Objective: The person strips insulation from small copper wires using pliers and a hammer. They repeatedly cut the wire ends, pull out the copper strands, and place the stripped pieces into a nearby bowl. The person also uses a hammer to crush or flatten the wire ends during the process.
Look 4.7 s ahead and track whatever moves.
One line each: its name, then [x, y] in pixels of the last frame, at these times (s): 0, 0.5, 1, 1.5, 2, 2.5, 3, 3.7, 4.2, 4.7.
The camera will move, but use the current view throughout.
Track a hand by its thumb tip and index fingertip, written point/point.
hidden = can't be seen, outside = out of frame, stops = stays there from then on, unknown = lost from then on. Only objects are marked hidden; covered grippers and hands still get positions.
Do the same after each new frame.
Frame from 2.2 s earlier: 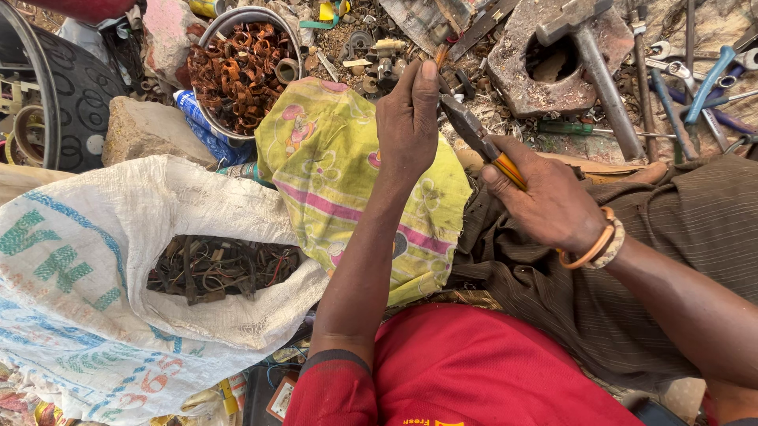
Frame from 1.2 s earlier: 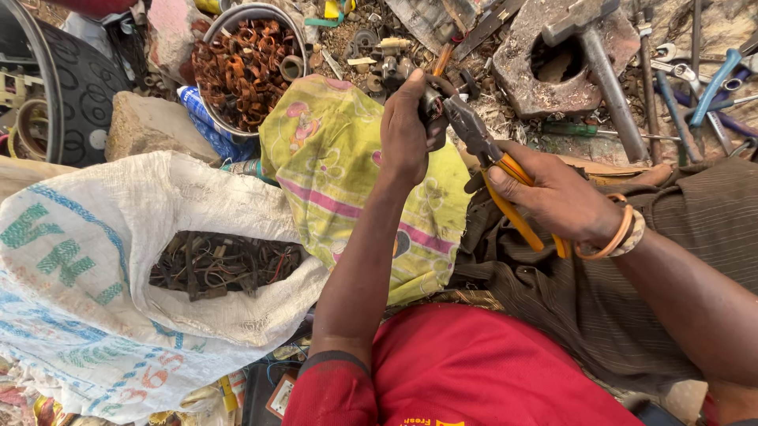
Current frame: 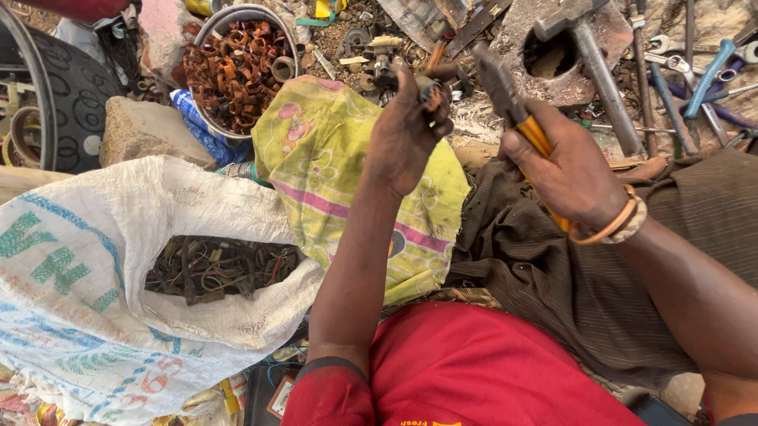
yellow-handled pliers: [521, 118] [543, 104] [540, 107] [551, 109] [551, 109] [544, 106] [532, 105] [540, 96] [534, 102] [518, 120]
small metal motor part with copper windings: [429, 95] [487, 125] [494, 138] [500, 142] [501, 140] [500, 135] [495, 141] [499, 129] [458, 104] [438, 122]
left hand: [402, 72]/[448, 78] [461, 108]/[478, 108] [512, 147]/[505, 105] [501, 123]/[498, 112] [507, 170]/[514, 110] [505, 155]/[498, 119] [490, 140]/[493, 127] [491, 133]/[498, 95] [467, 110]/[460, 89] [470, 134]/[452, 98]
right hand: [502, 142]/[510, 119] [493, 139]/[523, 91] [498, 148]/[521, 95] [498, 167]/[521, 110] [507, 159]/[524, 103] [497, 156]/[515, 104] [494, 168]/[509, 104] [508, 147]/[515, 89] [511, 139]/[510, 89] [514, 136]/[507, 103]

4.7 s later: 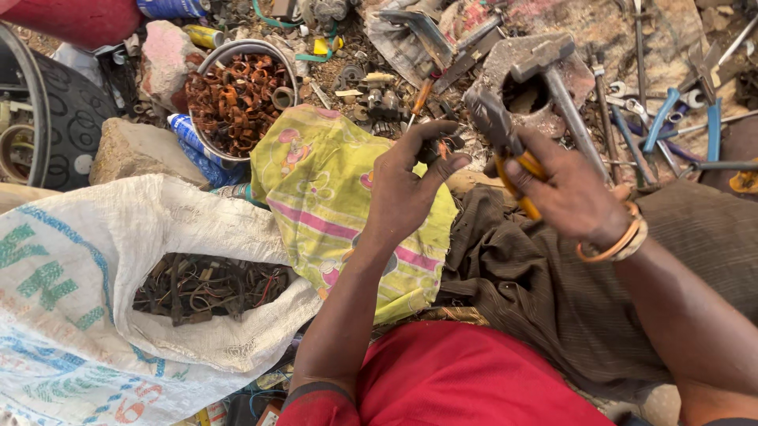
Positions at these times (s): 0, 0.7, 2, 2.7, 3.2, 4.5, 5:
yellow-handled pliers: [509, 151] [510, 174] [547, 255] [542, 245] [561, 223] [538, 274] [560, 243]
small metal motor part with copper windings: [438, 149] [446, 167] [463, 262] [477, 231] [486, 259] [483, 250] [480, 220]
left hand: [467, 161]/[452, 128] [473, 185]/[460, 167] [493, 281]/[482, 249] [511, 260]/[506, 221] [519, 309]/[498, 264] [497, 272]/[517, 254] [512, 242]/[505, 223]
right hand: [506, 166]/[499, 136] [504, 175]/[513, 144] [542, 254]/[540, 211] [528, 254]/[516, 211] [547, 225]/[538, 201] [508, 291]/[508, 272] [522, 263]/[532, 260]

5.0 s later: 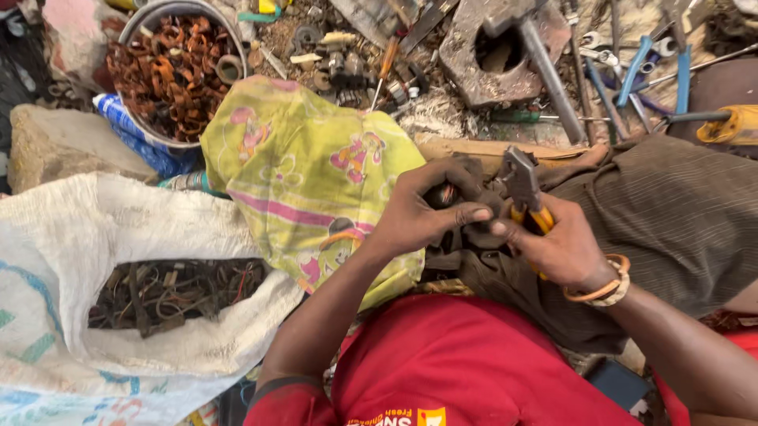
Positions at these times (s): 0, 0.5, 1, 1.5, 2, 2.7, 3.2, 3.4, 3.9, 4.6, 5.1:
yellow-handled pliers: [529, 207] [501, 213] [513, 193] [623, 18] [535, 94] [553, 100] [558, 100] [542, 107] [511, 131] [495, 143] [497, 146]
small metal motor part with copper windings: [448, 195] hidden hidden hidden [495, 131] [521, 128] [524, 129] [509, 137] [453, 120] [427, 109] [433, 111]
left hand: [483, 216]/[473, 196] [467, 197]/[458, 183] [225, 265]/[215, 265] [202, 265]/[190, 259] [501, 145]/[504, 111] [506, 152]/[514, 125] [513, 154]/[496, 105] [523, 159]/[514, 99] [460, 131]/[445, 100] [430, 122]/[428, 83] [428, 120]/[432, 90]
right hand: [494, 232]/[503, 227] [481, 224]/[482, 213] [512, 204]/[499, 193] [621, 21]/[595, 36] [527, 118]/[512, 103] [541, 126]/[515, 108] [542, 135]/[521, 108] [529, 139]/[511, 113] [498, 147]/[487, 150] [485, 159]/[479, 115] [488, 161]/[481, 115]

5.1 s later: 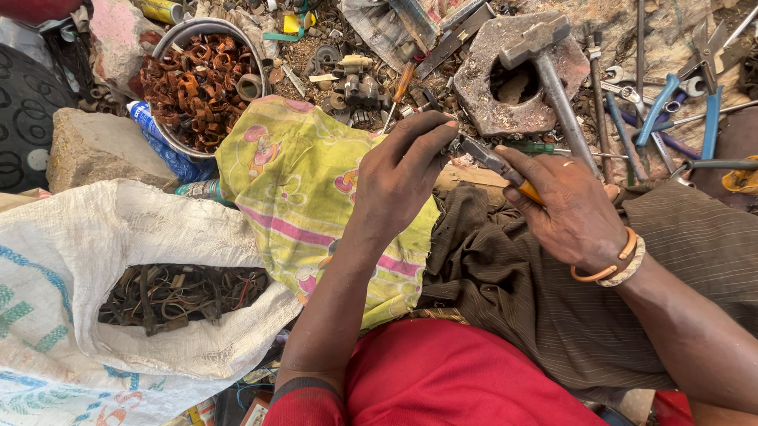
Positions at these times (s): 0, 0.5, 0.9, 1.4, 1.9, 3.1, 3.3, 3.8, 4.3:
yellow-handled pliers: [516, 180] [517, 181] [525, 173] [530, 170] [523, 178] [556, 158] [563, 170] [565, 156] [527, 165]
small metal motor part with copper windings: [452, 144] [443, 147] [446, 155] [455, 168] [455, 174] [481, 159] [488, 166] [469, 174] [456, 163]
left hand: [447, 152]/[452, 126] [457, 168]/[446, 127] [452, 170]/[453, 136] [459, 177]/[466, 148] [429, 134]/[452, 163] [471, 141]/[478, 156] [485, 148]/[483, 160] [463, 135]/[479, 157] [454, 127]/[465, 144]
right hand: [505, 194]/[502, 147] [504, 192]/[505, 156] [517, 182]/[514, 133] [531, 173]/[523, 134] [519, 179]/[521, 151] [518, 172]/[531, 145] [507, 176]/[526, 153] [530, 169]/[537, 152] [537, 173]/[522, 129]

